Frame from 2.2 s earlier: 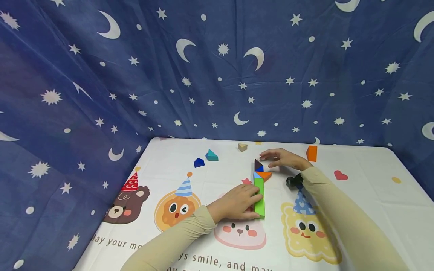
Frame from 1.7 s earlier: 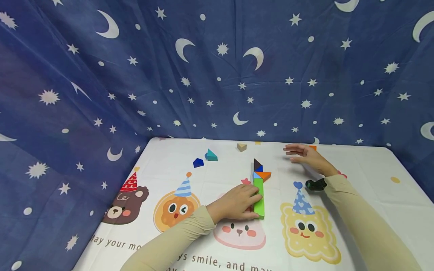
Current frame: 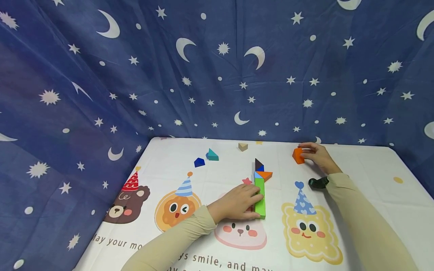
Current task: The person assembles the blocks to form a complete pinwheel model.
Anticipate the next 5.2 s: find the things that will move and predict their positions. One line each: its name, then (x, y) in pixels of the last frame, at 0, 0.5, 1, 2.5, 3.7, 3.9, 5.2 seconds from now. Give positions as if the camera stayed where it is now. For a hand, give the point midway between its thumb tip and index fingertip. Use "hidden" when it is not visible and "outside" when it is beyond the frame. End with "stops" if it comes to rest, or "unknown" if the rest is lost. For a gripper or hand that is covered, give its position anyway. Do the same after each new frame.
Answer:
orange triangular block: (298, 156) (280, 156) (263, 156) (242, 157) stops
right hand: (299, 150) (280, 151) (264, 151) (251, 156) (268, 156) (266, 161) (266, 178)

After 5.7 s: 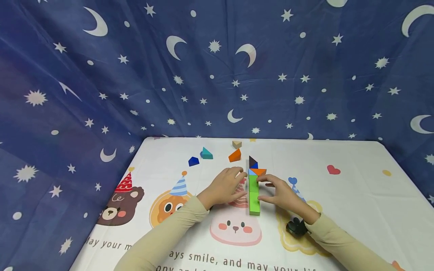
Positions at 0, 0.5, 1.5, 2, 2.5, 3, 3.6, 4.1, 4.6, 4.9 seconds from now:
orange triangular block: (235, 156) (235, 156) (235, 156) (235, 156) (235, 156) (236, 155) (227, 152) hidden hidden hidden
left hand: (245, 183) (244, 173) (247, 171) (247, 171) (234, 157) (235, 153) (225, 151) (230, 145) (237, 143) (239, 146)
right hand: (256, 189) (253, 199) stops

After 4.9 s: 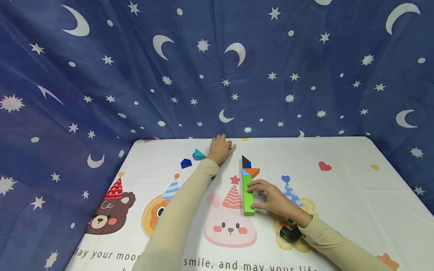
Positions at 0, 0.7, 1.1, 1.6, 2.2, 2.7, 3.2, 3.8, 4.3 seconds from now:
small natural wood triangular block: (233, 147) (234, 162) (236, 164) (235, 167) (238, 166) stops
left hand: (232, 146) (233, 164) (236, 165) (234, 162) (236, 163) (235, 161) (235, 160) (235, 161) (231, 157)

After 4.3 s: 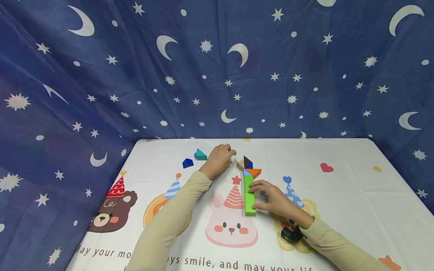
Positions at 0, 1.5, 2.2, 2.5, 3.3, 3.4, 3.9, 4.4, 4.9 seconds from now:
orange triangular block: hidden (222, 165) (224, 167) (228, 170) (235, 169) stops
left hand: (232, 158) (220, 165) (221, 171) (225, 165) (232, 167) stops

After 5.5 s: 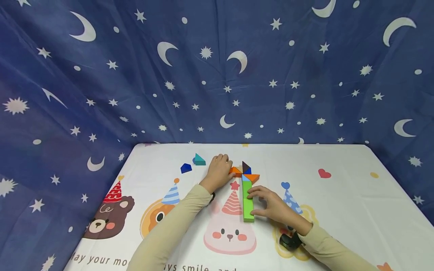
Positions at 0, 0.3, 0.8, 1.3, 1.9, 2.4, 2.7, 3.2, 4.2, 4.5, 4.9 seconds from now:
dark blue triangular block: (186, 168) (186, 168) (186, 168) (186, 168) (187, 166) (196, 175) (199, 175) (205, 177) (235, 181) stops
left hand: (232, 169) (232, 169) (225, 169) (191, 163) (185, 166) (194, 173) (197, 173) (202, 177) (231, 182) (230, 181) (227, 180)

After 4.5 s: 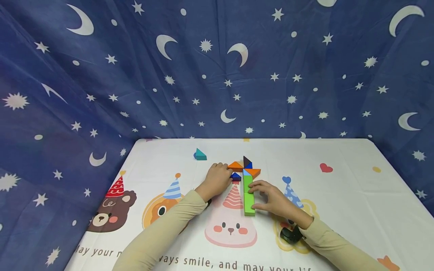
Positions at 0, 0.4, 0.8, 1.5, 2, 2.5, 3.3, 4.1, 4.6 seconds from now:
teal triangular block: (200, 155) (200, 155) (200, 155) (201, 156) (202, 163) (211, 174) (228, 188) (235, 180) (236, 176)
left hand: (231, 176) (228, 176) (216, 168) (197, 152) (199, 160) (207, 173) (224, 190) (231, 183) (231, 181)

